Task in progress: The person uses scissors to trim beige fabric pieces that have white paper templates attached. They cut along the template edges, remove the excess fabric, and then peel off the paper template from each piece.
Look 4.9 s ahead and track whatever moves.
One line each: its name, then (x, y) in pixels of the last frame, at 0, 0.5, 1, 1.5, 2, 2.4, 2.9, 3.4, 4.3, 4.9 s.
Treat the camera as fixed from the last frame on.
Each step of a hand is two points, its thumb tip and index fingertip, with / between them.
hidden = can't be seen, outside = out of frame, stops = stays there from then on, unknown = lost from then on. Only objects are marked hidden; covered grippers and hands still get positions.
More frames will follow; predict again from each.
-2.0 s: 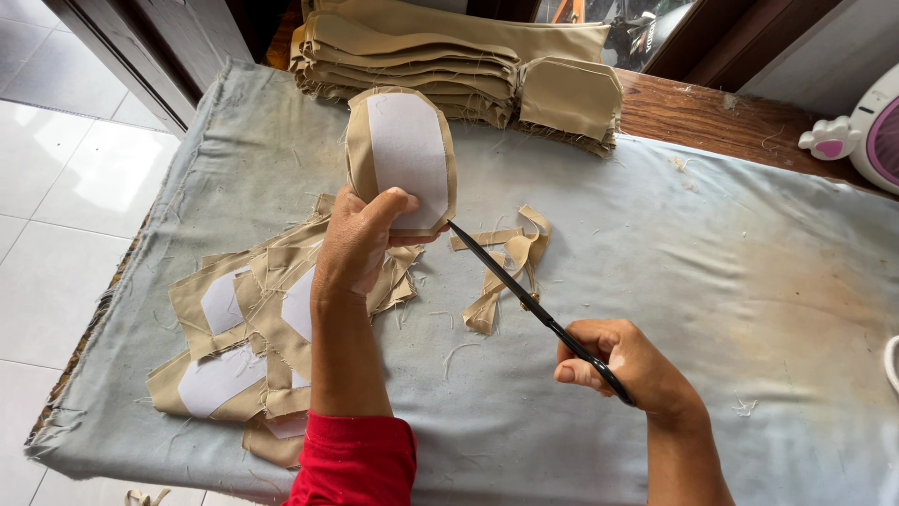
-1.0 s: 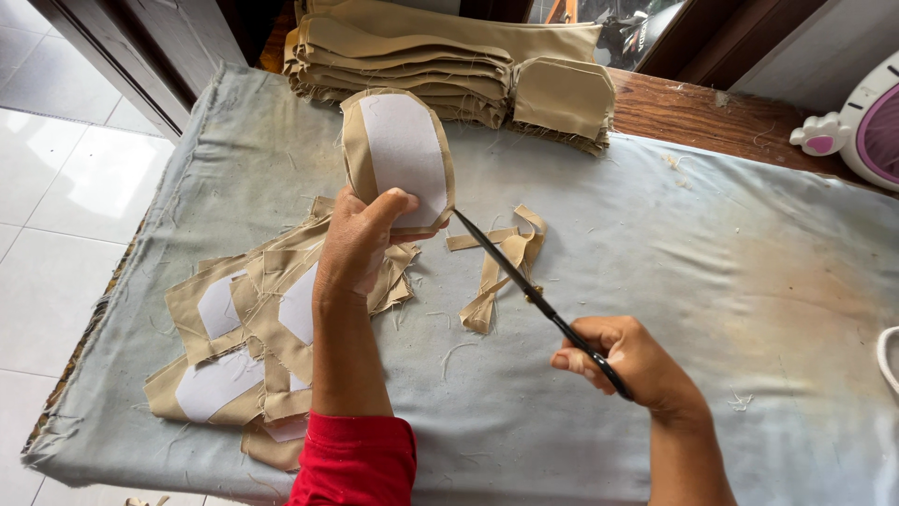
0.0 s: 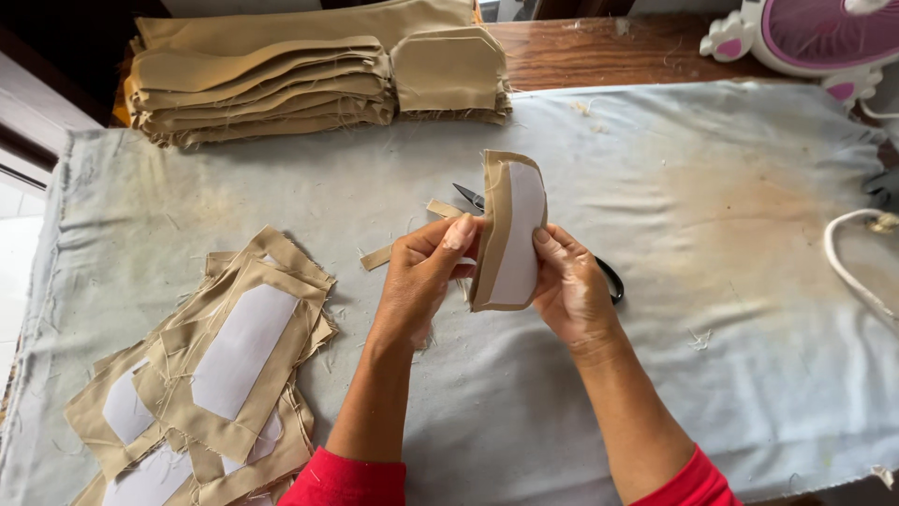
trimmed beige fabric flap with white template: (510, 232) (503, 241) (509, 236) (530, 220) (486, 255) (503, 266) (489, 264) (498, 276) (410, 241) (409, 225)
left hand: (471, 216)/(491, 218) (464, 236)/(451, 218) (459, 230)/(468, 218) (475, 247)/(478, 229) (487, 225)/(477, 209) (504, 244)/(508, 245) (525, 241)/(509, 239) (513, 259)/(501, 263) (363, 213)/(352, 221) (425, 243)/(403, 191)
right hand: (538, 232)/(526, 229) (538, 236)/(528, 237) (545, 236)/(537, 245) (564, 225)/(556, 231) (514, 249)/(514, 263) (541, 241)/(546, 218) (531, 252)/(524, 248) (531, 251)/(523, 255) (434, 264)/(439, 238) (418, 261)/(440, 248)

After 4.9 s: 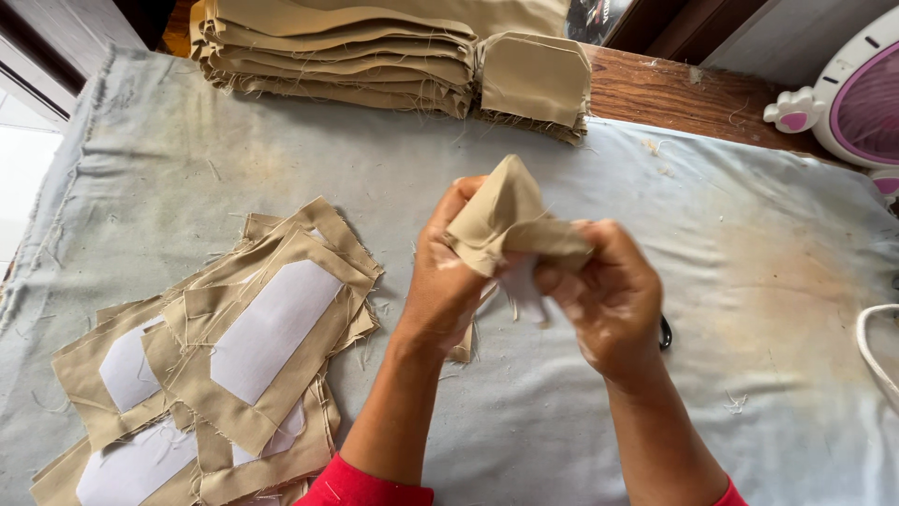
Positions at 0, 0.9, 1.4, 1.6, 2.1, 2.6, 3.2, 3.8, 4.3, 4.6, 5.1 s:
trimmed beige fabric flap with white template: (513, 232) (502, 239) (535, 258) (555, 260) (514, 272) (577, 254) (591, 274) (593, 236) (600, 246) (528, 247) (488, 279)
left hand: (521, 254)/(505, 194) (515, 221)/(485, 214) (502, 223)/(493, 212) (516, 239)/(509, 233) (493, 216)/(472, 215) (524, 253)/(523, 212) (550, 317)/(556, 280) (531, 253)/(510, 266) (566, 295)/(557, 271) (447, 203)/(445, 220) (481, 219)/(478, 209)
right hand: (526, 274)/(547, 265) (519, 264)/(538, 254) (560, 227)/(556, 217) (576, 226)/(573, 218) (531, 251)/(534, 243) (598, 223)/(599, 223) (584, 233)/(580, 238) (608, 211)/(599, 199) (607, 211)/(594, 198) (566, 228)/(551, 216) (510, 283)/(505, 225)

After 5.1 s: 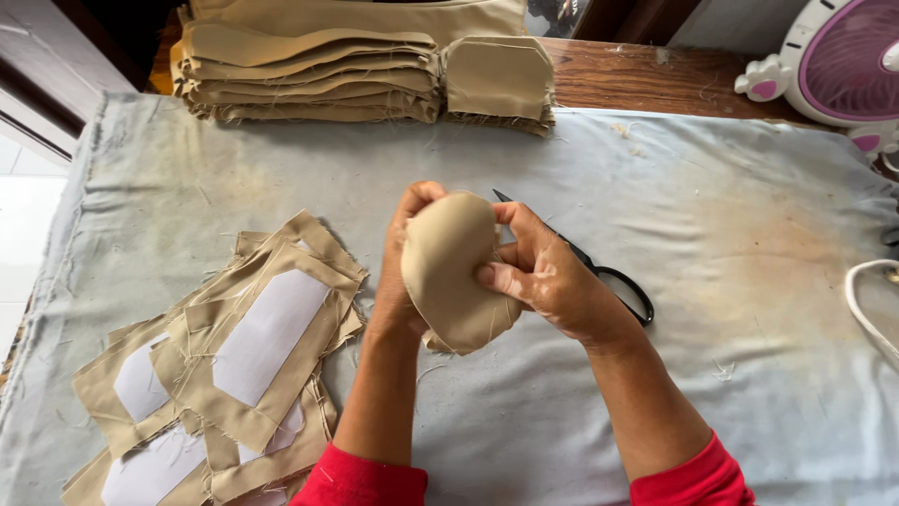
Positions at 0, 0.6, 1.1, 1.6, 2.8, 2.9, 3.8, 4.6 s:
trimmed beige fabric flap with white template: (458, 270) (511, 245) (485, 221) (502, 242) (479, 242) (486, 254) (509, 210) (524, 151)
left hand: (444, 215)/(444, 206) (465, 238)/(466, 182) (430, 195)/(431, 209) (463, 204)/(470, 203) (437, 200)/(445, 199) (436, 195)/(454, 227) (432, 188)/(454, 163) (391, 184)/(374, 167)
right hand: (477, 271)/(470, 218) (535, 224)/(526, 210) (541, 209)/(534, 208) (523, 222)/(516, 203) (522, 200)/(511, 205) (539, 196)/(524, 229) (531, 199)/(535, 196) (573, 129)/(575, 122)

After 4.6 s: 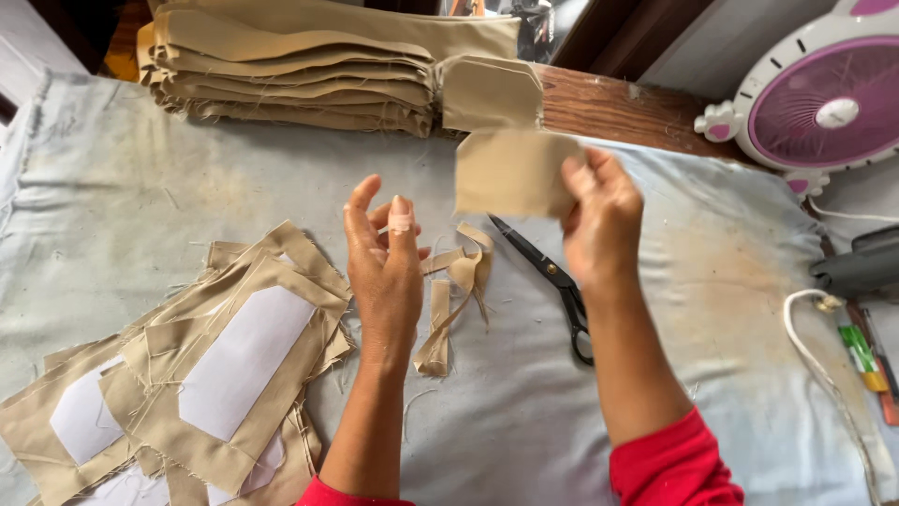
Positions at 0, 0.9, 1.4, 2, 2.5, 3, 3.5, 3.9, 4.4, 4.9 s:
black scissors: (555, 277) (555, 277) (555, 277) (555, 277) (555, 275) (514, 286) (492, 308) (511, 296) (507, 293) (502, 291)
trimmed beige fabric flap with white template: (517, 173) (494, 82) stops
rectangular beige fabric piece with white template: (244, 361) (244, 361) (445, 189) (473, 204) (417, 178) (355, 192) (352, 177) (393, 186) (392, 186) (376, 179)
left hand: (398, 203)/(375, 183) (316, 217)/(303, 195) (513, 270)/(490, 302) (474, 201)/(479, 204) (461, 197)/(460, 191) (413, 181)/(395, 158) (424, 191)/(416, 170) (482, 198)/(457, 168) (482, 202)/(466, 168) (475, 204)/(457, 182)
right hand: (571, 157)/(571, 150) (373, 225)/(343, 239) (531, 182)/(537, 196) (570, 288)/(582, 277) (565, 339)/(583, 311) (532, 359)/(513, 327) (504, 384)/(487, 360) (518, 363)/(502, 347) (506, 358)/(507, 358) (497, 354)/(507, 365)

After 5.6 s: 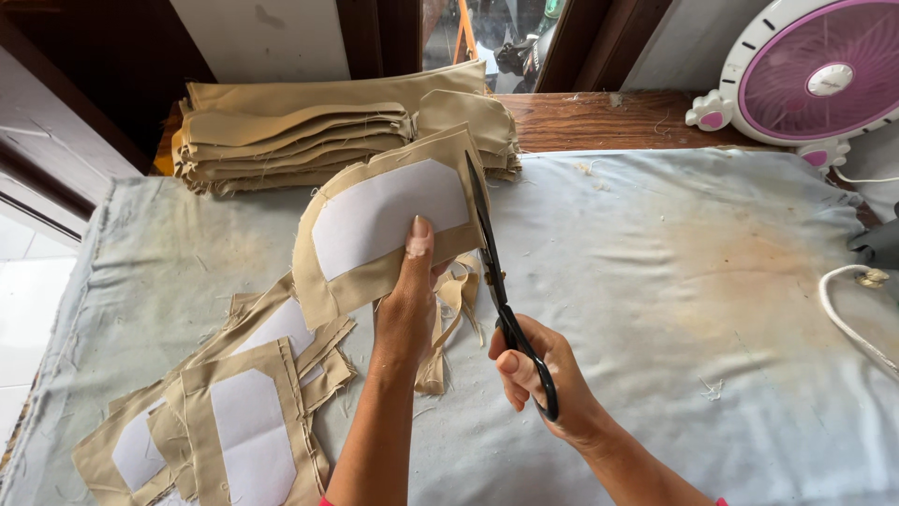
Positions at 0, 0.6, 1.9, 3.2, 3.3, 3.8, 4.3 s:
black scissors: (499, 292) (495, 294) (486, 302) (479, 310) (480, 310) (485, 305) (486, 305)
rectangular beige fabric piece with white template: (389, 219) (383, 218) (342, 220) (338, 209) (333, 207) (375, 214) (377, 212)
left hand: (420, 224)/(422, 204) (415, 226)/(412, 205) (392, 247)/(385, 220) (352, 241)/(239, 157) (349, 241)/(238, 157) (388, 256)/(322, 157) (386, 255)/(325, 160)
right hand: (497, 356)/(495, 361) (490, 354)/(496, 371) (489, 372)/(501, 381) (482, 379)/(492, 385) (482, 378)/(497, 389) (494, 379)/(490, 378) (483, 367)/(500, 383)

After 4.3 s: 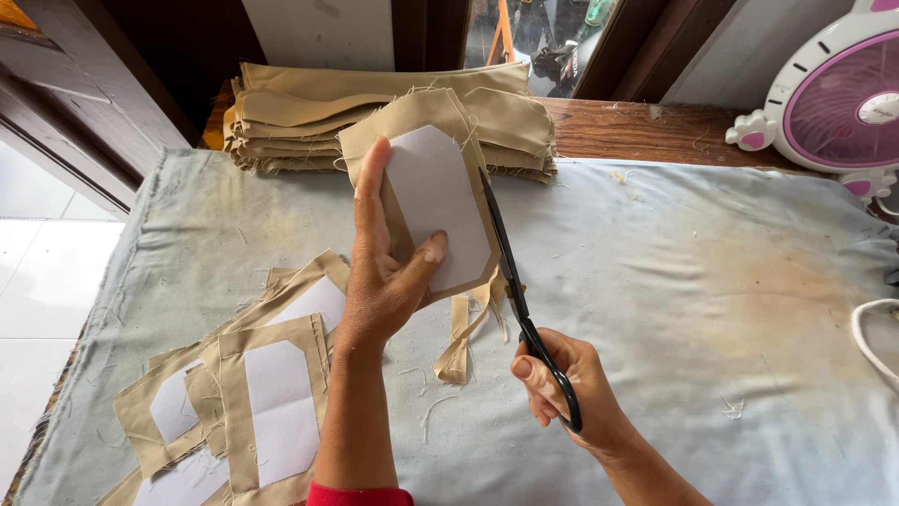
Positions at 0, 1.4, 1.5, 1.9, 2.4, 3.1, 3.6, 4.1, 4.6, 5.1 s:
black scissors: (518, 302) (487, 280) (487, 281) (485, 282) (482, 283) (491, 282) (500, 272) (499, 273) (497, 276) (488, 288)
rectangular beige fabric piece with white template: (428, 200) (395, 197) (394, 197) (391, 197) (392, 200) (409, 206) (412, 224) (409, 228) (386, 183) (327, 174)
left hand: (433, 242)/(385, 145) (400, 234)/(349, 147) (400, 236)/(351, 145) (396, 235)/(347, 146) (397, 239)/(351, 148) (411, 236)/(376, 152) (398, 247)/(394, 169) (392, 249)/(391, 172) (276, 223)/(322, 155) (284, 219)/(346, 182)
right hand: (512, 362)/(525, 380) (495, 338)/(490, 343) (493, 336)/(491, 345) (482, 337)/(497, 352) (478, 341)/(484, 349) (484, 330)/(492, 349) (507, 335)/(502, 334) (500, 329)/(511, 341) (498, 327)/(501, 345) (503, 351)/(513, 352)

